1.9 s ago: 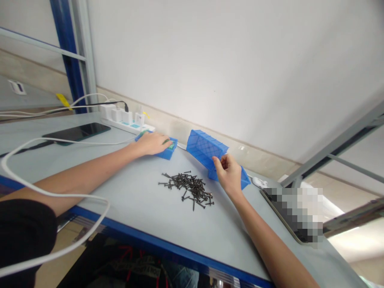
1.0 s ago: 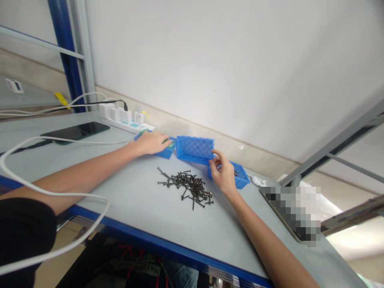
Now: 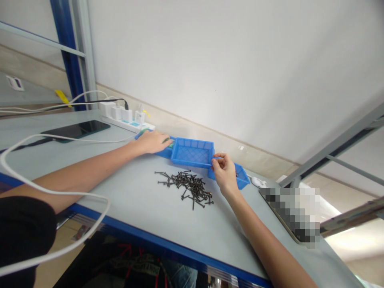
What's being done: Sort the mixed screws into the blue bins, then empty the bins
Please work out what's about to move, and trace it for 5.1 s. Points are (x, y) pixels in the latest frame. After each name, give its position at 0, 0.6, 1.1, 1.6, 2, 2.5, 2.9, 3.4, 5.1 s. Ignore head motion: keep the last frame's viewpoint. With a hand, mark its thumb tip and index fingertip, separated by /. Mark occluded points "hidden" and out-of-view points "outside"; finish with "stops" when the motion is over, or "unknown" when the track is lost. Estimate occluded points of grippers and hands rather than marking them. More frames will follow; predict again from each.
blue plastic bin: (230, 174) (230, 174) (230, 174) (228, 172) (248, 168) (242, 169) (240, 169) stops
pile of brass screws: hidden hidden (226, 170) (226, 170) (245, 170) (238, 172) (235, 172) (235, 170) (232, 172)
right hand: (212, 159)/(214, 157) (209, 164)/(207, 163) (238, 161)/(240, 159) (240, 168)/(240, 166) (265, 165)/(267, 161) (258, 168)/(259, 166) (253, 168)/(256, 164) (250, 167)/(254, 165) (245, 168)/(244, 166)

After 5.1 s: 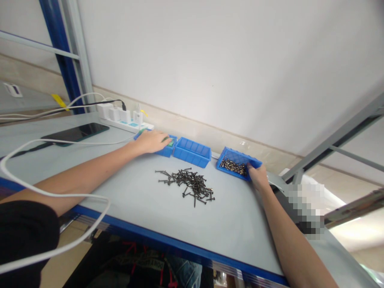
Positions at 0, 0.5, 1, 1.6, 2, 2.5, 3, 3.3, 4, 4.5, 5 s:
pile of brass screws: (233, 167) (234, 167) (234, 167) (234, 167) (234, 168) (234, 167) (234, 172) (234, 173) (233, 174) stops

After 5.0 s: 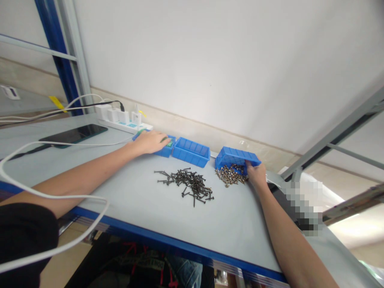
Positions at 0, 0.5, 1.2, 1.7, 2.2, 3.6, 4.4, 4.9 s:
blue plastic bin: (237, 160) (237, 159) (237, 159) (236, 158) (234, 158) (266, 193) (256, 200) (257, 162)
right hand: (246, 158)/(246, 156) (246, 159)/(247, 155) (248, 158)/(247, 154) (248, 159)/(246, 152) (248, 159)/(246, 148) (264, 178)/(258, 172) (259, 187)/(263, 191) (269, 161)/(266, 158)

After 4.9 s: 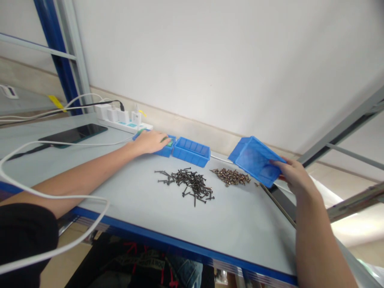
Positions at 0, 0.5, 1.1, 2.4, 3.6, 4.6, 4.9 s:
blue plastic bin: (257, 162) (256, 159) (246, 158) hidden (237, 163) stops
right hand: (269, 161)/(266, 158) (270, 161)/(268, 157) (261, 156)/(262, 153) unknown

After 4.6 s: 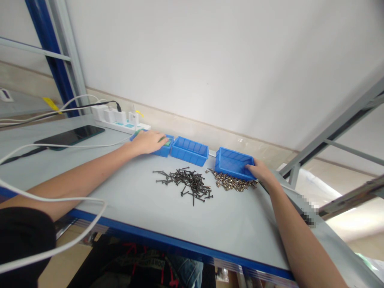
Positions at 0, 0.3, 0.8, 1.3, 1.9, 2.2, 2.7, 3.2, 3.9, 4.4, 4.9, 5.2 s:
blue plastic bin: (153, 143) (153, 143) (153, 143) (153, 143) (153, 143) (153, 143) (153, 143) (153, 143) (153, 143) (154, 143) (150, 136) (153, 136)
left hand: (168, 140)/(164, 140) (168, 140)/(164, 140) (168, 139)/(164, 140) (168, 139)/(163, 140) (167, 140)/(164, 140) (168, 140)/(164, 140) (168, 140)/(164, 140) (168, 140)/(164, 140) (166, 132)/(166, 135) (161, 132)/(159, 135) (157, 128)/(154, 125) (159, 129)/(157, 124)
right hand: (246, 166)/(243, 163) (245, 165)/(243, 162) (244, 162)/(243, 161) (239, 159)/(236, 161) stops

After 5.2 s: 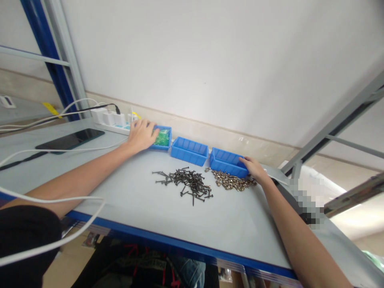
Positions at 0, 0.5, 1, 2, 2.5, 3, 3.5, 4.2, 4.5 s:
bunch of green plastic pieces: (161, 138) (162, 139) (159, 138) (147, 157) (147, 158) (146, 158) (146, 161) stops
left hand: (158, 130)/(156, 125) (160, 132)/(158, 125) (155, 130)/(152, 124) (156, 129)/(153, 126) (157, 129)/(154, 126) (156, 130)/(153, 128) (160, 135)/(157, 130) stops

